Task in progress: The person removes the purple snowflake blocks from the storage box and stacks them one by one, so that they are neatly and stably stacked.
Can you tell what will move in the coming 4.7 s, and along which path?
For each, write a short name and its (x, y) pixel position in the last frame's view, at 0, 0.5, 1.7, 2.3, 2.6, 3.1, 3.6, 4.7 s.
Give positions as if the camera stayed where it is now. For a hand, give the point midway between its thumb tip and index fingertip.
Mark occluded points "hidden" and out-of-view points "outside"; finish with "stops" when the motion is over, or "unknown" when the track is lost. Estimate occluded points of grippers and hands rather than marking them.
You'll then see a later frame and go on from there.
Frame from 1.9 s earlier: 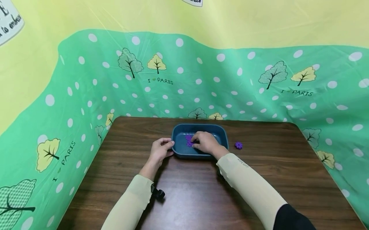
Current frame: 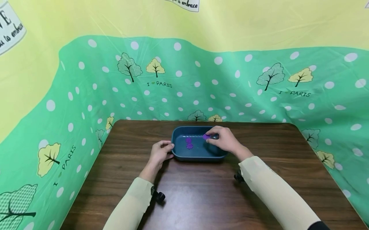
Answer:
purple snowflake block: (206, 137) (220, 135) (239, 145) stops
right hand: (212, 138) (226, 137) (246, 146) (246, 147) (245, 147) (246, 147) (245, 139) (203, 140)

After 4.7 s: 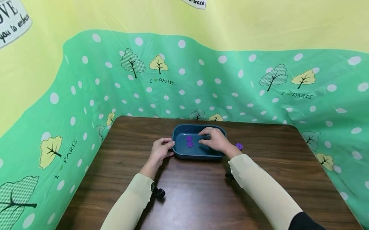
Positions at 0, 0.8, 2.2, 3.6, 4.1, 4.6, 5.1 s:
purple snowflake block: (190, 144) (190, 144) (191, 146) (192, 146) (194, 146) (201, 142) (208, 139)
right hand: (204, 139) (197, 146) (195, 146) (196, 147) (198, 147) (205, 142) (212, 140)

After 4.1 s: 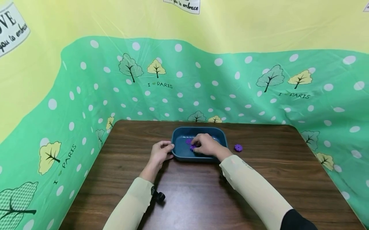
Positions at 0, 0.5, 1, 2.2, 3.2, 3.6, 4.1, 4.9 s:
purple snowflake block: (193, 148) (199, 144) (206, 140) (231, 140) (238, 147) stops
right hand: (197, 149) (204, 144) (211, 142) (238, 141) (246, 148) (246, 148) (246, 148) (244, 140)

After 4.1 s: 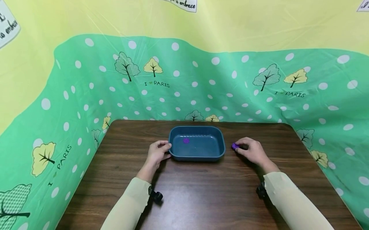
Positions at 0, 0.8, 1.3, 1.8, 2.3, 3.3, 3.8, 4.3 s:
right hand: (243, 147) (241, 139) (222, 134) (206, 136) (194, 140) (191, 142) stops

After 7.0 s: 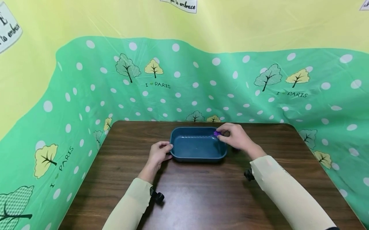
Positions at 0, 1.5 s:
purple snowflake block: (217, 134) (236, 146)
right hand: (223, 135) (244, 147)

